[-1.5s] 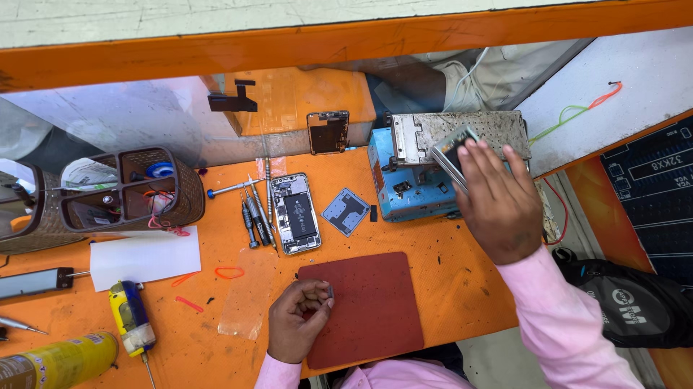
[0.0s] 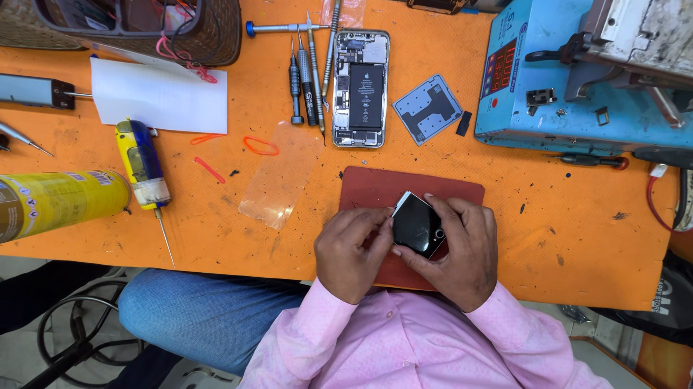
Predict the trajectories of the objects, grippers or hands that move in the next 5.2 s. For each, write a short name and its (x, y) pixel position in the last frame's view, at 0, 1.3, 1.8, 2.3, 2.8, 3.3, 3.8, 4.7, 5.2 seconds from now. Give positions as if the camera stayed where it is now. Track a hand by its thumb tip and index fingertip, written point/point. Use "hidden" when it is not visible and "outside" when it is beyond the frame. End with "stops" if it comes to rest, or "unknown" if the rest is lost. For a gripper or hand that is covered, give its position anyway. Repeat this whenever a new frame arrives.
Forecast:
folded flip phone with black cover screen: (418, 226) (413, 225) (413, 222) (413, 222) (408, 223) stops
left hand: (387, 223)/(388, 211) (388, 224)/(386, 216) (395, 232)/(394, 220) (396, 232)/(398, 221) (387, 227)/(383, 213) (391, 219)/(391, 204) (385, 206)/(384, 197) (386, 206)/(386, 196) (378, 224)/(368, 205)
right hand: (399, 249)/(430, 196) (397, 245)/(423, 197) (393, 244)/(428, 198) (392, 247)/(428, 201) (395, 244)/(413, 195) (393, 249)/(410, 198) (386, 250)/(407, 195) (387, 251)/(408, 195) (400, 247)/(403, 210)

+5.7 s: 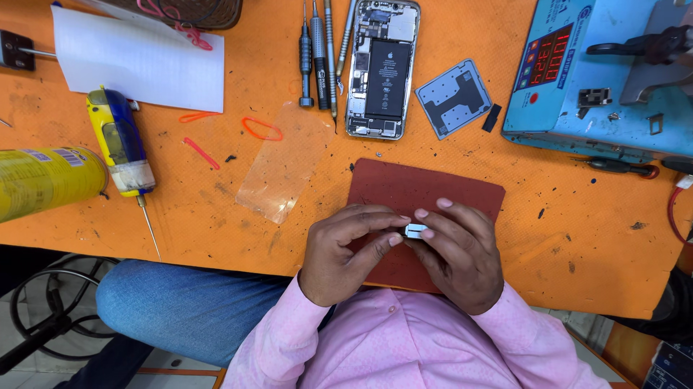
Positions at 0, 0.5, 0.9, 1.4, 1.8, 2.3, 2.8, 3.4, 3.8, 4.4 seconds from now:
folded flip phone with black cover screen: (420, 232) (423, 235) (426, 237) (425, 223) (428, 223) (430, 223) (429, 226) (424, 227) (418, 216) (416, 214)
right hand: (408, 241)/(428, 232) (410, 238)/(429, 253) (411, 233)/(430, 243) (415, 236)/(424, 242) (412, 236)/(415, 238) (415, 235)/(411, 239) (415, 238)/(413, 239) (414, 235)/(427, 240) (406, 233)/(430, 205) (412, 241)/(416, 183)

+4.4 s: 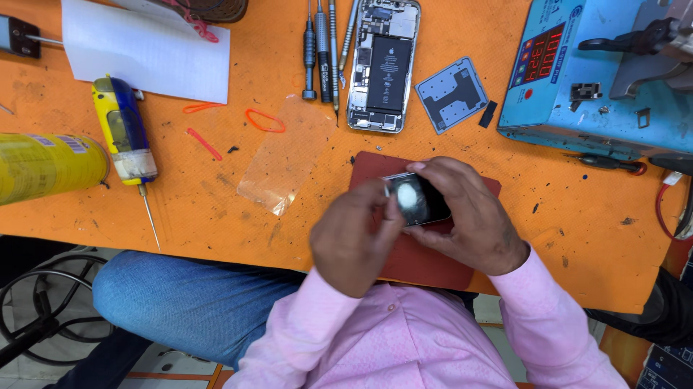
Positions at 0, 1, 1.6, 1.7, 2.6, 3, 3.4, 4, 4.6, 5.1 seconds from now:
folded flip phone with black cover screen: (417, 199) (418, 202) (418, 200) (419, 200) (419, 205) (421, 209) (423, 209) (423, 211) (433, 209) (434, 212)
left hand: (393, 200)/(381, 184) (389, 192)/(391, 178) (388, 194)/(392, 178) (387, 193)/(391, 179) (392, 191)/(397, 180) (398, 196)/(400, 185) (401, 200)/(403, 187) (403, 202)/(404, 189) (404, 226)/(421, 209) (404, 229)/(421, 212)
right hand: (413, 228)/(417, 166) (420, 238)/(433, 160) (419, 237)/(432, 158) (420, 237)/(433, 158) (422, 240)/(416, 159) (421, 242)/(423, 164) (420, 238)/(433, 176) (421, 234)/(441, 193) (422, 222)/(451, 219) (422, 223)/(441, 223)

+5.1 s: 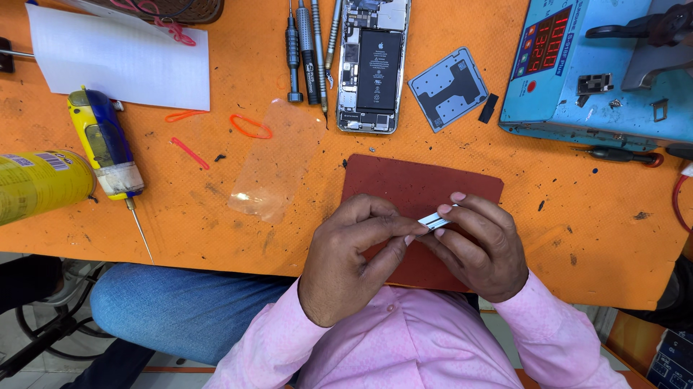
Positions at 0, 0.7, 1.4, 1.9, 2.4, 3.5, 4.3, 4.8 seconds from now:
folded flip phone with black cover screen: (433, 223) (430, 216) (419, 208) (416, 210) (422, 211) (422, 208) (425, 204) (422, 192)
left hand: (401, 243)/(418, 225) (401, 240)/(413, 222) (386, 205)/(396, 184) (384, 209)/(396, 183) (405, 204)/(420, 178) (412, 177)/(418, 166) (420, 178)/(432, 159) (417, 159)/(427, 148)
right hand: (423, 230)/(441, 234) (420, 232)/(442, 220) (423, 240)/(440, 169) (425, 242)/(451, 167) (424, 242)/(450, 164) (425, 242)/(456, 148) (430, 237)/(454, 138) (428, 227)/(454, 128)

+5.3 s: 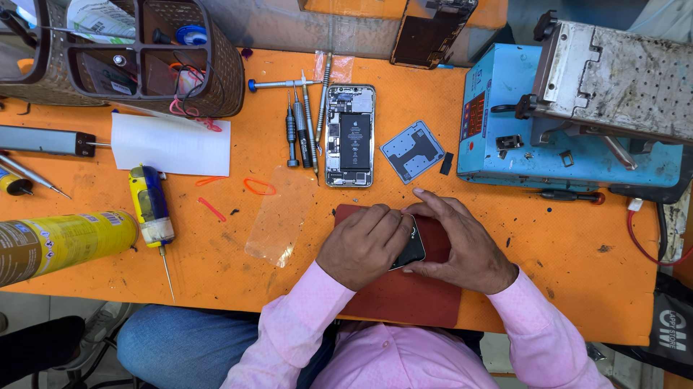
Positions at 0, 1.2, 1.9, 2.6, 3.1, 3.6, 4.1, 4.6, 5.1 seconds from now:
folded flip phone with black cover screen: (405, 244) (391, 264) (386, 264) (389, 262) (385, 260) (384, 263) (382, 263) (386, 257) (399, 250)
left hand: (398, 237)/(405, 216) (367, 268)/(363, 257) (363, 261)/(361, 252) (378, 272)/(373, 259) (368, 259)/(364, 249) (363, 249)/(362, 237) (363, 250)/(364, 237) (367, 252)/(367, 239) (388, 266)/(391, 248)
right hand: (409, 274)/(418, 189) (379, 293)/(398, 239) (374, 285)/(389, 236) (377, 276)/(410, 247) (376, 282)/(386, 232) (368, 291)/(384, 233) (371, 289)/(382, 231) (373, 282)/(398, 236) (378, 282)/(411, 248)

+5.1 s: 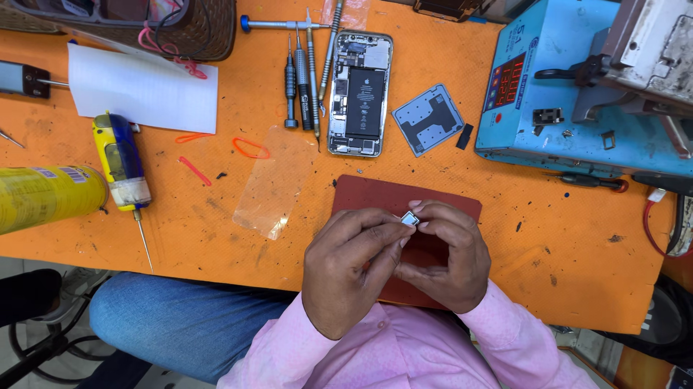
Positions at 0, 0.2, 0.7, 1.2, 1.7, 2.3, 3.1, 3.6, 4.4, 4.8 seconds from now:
folded flip phone with black cover screen: (412, 227) (412, 225) (412, 224) (414, 223) (403, 217) (405, 221) (399, 222) (394, 229) (387, 249) (387, 251)
left hand: (399, 244)/(405, 225) (399, 244)/(406, 223) (398, 243)/(406, 223) (402, 244)/(410, 224) (400, 246)/(405, 219) (387, 235)/(388, 213) (376, 221)/(385, 205) (357, 210)/(357, 193) (355, 253)/(351, 241) (357, 255)/(353, 244)
right hand: (383, 259)/(425, 226) (390, 249)/(426, 224) (392, 248)/(427, 223) (382, 262)/(422, 204) (377, 246)/(419, 197) (374, 247)/(425, 203) (381, 244)/(415, 184) (378, 263)/(409, 186) (375, 289)/(413, 226) (377, 288)/(412, 226)

